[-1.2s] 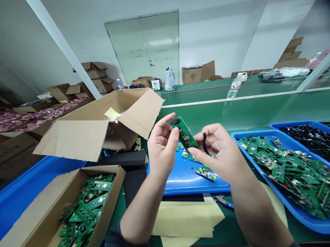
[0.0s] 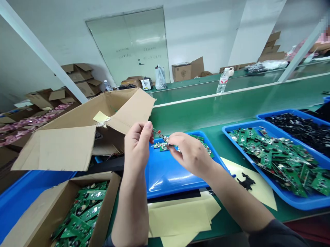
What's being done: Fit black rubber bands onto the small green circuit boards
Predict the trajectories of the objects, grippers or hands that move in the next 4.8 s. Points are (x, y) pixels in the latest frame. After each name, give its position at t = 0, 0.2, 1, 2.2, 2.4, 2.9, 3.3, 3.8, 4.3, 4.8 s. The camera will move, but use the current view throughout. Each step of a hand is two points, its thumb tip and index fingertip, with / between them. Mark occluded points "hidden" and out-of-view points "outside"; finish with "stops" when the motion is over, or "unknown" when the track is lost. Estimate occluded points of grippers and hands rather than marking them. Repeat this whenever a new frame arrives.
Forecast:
green circuit board: (162, 137) (165, 139) (170, 138) hidden hidden hidden hidden hidden hidden hidden
green circuit board: (200, 171) (200, 171) (200, 171) (200, 171) (200, 171) (197, 168) (159, 152) (149, 140) (166, 153) (151, 141)
black rubber band: (182, 148) (180, 148) (194, 138) hidden hidden hidden (196, 134) (196, 127) (192, 142) (177, 133)
left hand: (152, 123)/(153, 133) (151, 125)/(154, 133) (151, 138)/(153, 134) (157, 140)/(157, 133) (161, 143)/(161, 136) (158, 143)/(161, 139) (171, 145)/(173, 132) (167, 144)/(164, 132) (185, 158)/(180, 157) (174, 140)/(173, 138)
right hand: (172, 145)/(170, 145) (171, 145)/(171, 144) (182, 148)/(191, 139) (281, 159)/(294, 158) (263, 154)/(274, 155) (203, 166)/(205, 164) (180, 147)/(194, 135) (181, 135)/(194, 125) (184, 149)/(188, 140) (186, 145)/(178, 131)

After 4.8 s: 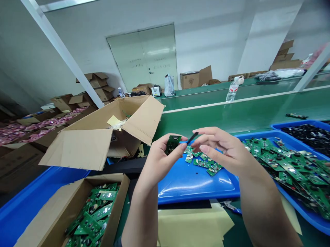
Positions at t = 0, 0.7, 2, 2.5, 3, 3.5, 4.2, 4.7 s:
green circuit board: (173, 143) hidden (182, 153) hidden hidden (185, 150) hidden (189, 141)
black rubber band: (192, 138) (189, 150) (197, 147) (202, 149) (198, 143) (196, 136) (202, 134) (198, 140)
left hand: (189, 145)/(187, 143) (193, 147)/(183, 154) (192, 145)/(196, 143) (194, 146)/(202, 145) (194, 141)/(190, 160) (189, 138)/(186, 155) (198, 147)/(198, 161) (195, 145)/(195, 131)
right hand: (201, 151)/(193, 136) (199, 148)/(188, 140) (203, 152)/(203, 156) (202, 150)/(205, 158) (205, 145)/(206, 148) (198, 148)/(210, 113) (204, 143)/(204, 144) (207, 147)/(202, 148)

